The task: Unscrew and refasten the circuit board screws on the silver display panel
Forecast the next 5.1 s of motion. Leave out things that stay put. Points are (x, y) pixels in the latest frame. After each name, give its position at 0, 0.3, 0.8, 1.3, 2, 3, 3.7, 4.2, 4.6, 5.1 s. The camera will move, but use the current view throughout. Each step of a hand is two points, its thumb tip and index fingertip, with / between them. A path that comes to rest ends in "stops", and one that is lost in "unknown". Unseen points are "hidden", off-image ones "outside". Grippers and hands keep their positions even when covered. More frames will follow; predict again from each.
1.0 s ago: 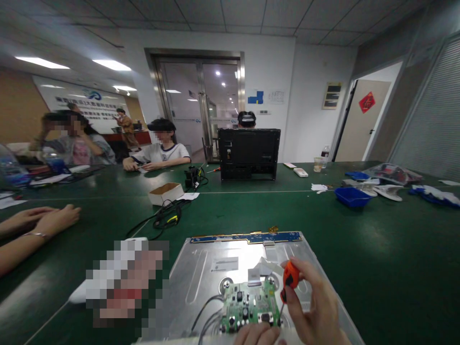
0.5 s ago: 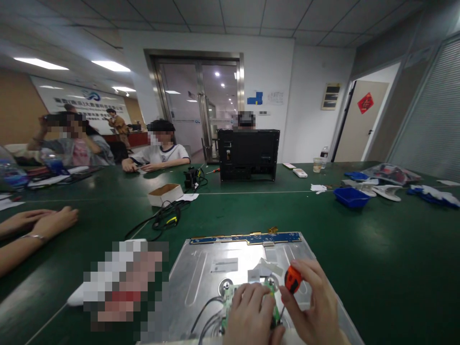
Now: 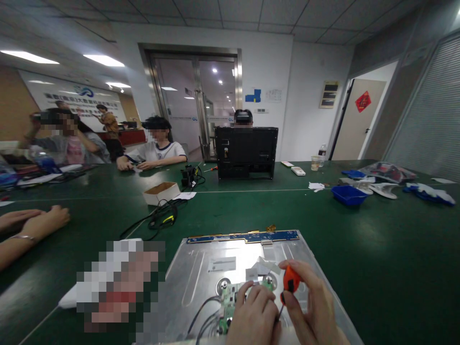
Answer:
left hand: (276, 308)/(278, 311) (274, 309)/(279, 311) (277, 306)/(277, 314) (273, 304)/(277, 312) (268, 308)/(277, 314) (269, 313)/(278, 317) (267, 315)/(278, 318) (270, 316)/(277, 315) (274, 321)/(277, 318) (271, 321)/(278, 316)
right hand: (287, 296)/(286, 267) (285, 285)/(281, 263) (284, 292)/(283, 261) (285, 297)/(281, 261) (285, 288)/(284, 262) (287, 296)/(281, 269) (284, 291)/(287, 271) (282, 295)/(288, 272) (285, 293)/(284, 271) (286, 288)/(279, 266)

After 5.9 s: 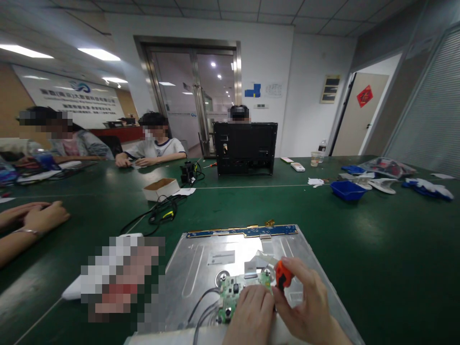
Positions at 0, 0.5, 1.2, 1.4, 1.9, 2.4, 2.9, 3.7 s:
orange and black screwdriver: (282, 279) (283, 278) (284, 275) (284, 274) (281, 276) (281, 274) (289, 276) (291, 277)
left hand: (271, 316)/(277, 306) (269, 314)/(275, 309) (267, 308)/(275, 306) (266, 308)/(275, 307) (268, 301)/(275, 305) (270, 306)/(275, 307) (266, 307)/(275, 307) (266, 309)/(274, 307)
right hand: (282, 285)/(277, 266) (281, 280)/(280, 267) (280, 278)/(281, 260) (283, 283)/(280, 258) (283, 287)/(276, 262) (282, 282)/(277, 261) (288, 284)/(290, 264) (289, 285)/(292, 266)

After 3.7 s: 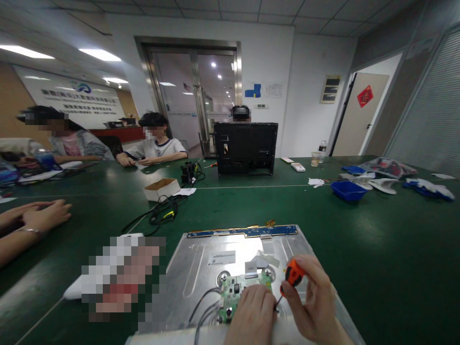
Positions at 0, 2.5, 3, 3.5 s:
orange and black screwdriver: (292, 277) (300, 285) (301, 289) (318, 267)
silver display panel with green circuit board: (244, 279) (241, 278) (243, 278) (285, 267)
right hand: (290, 286)/(293, 266) (305, 292)/(286, 267) (303, 293)/(289, 272) (317, 267)/(315, 271)

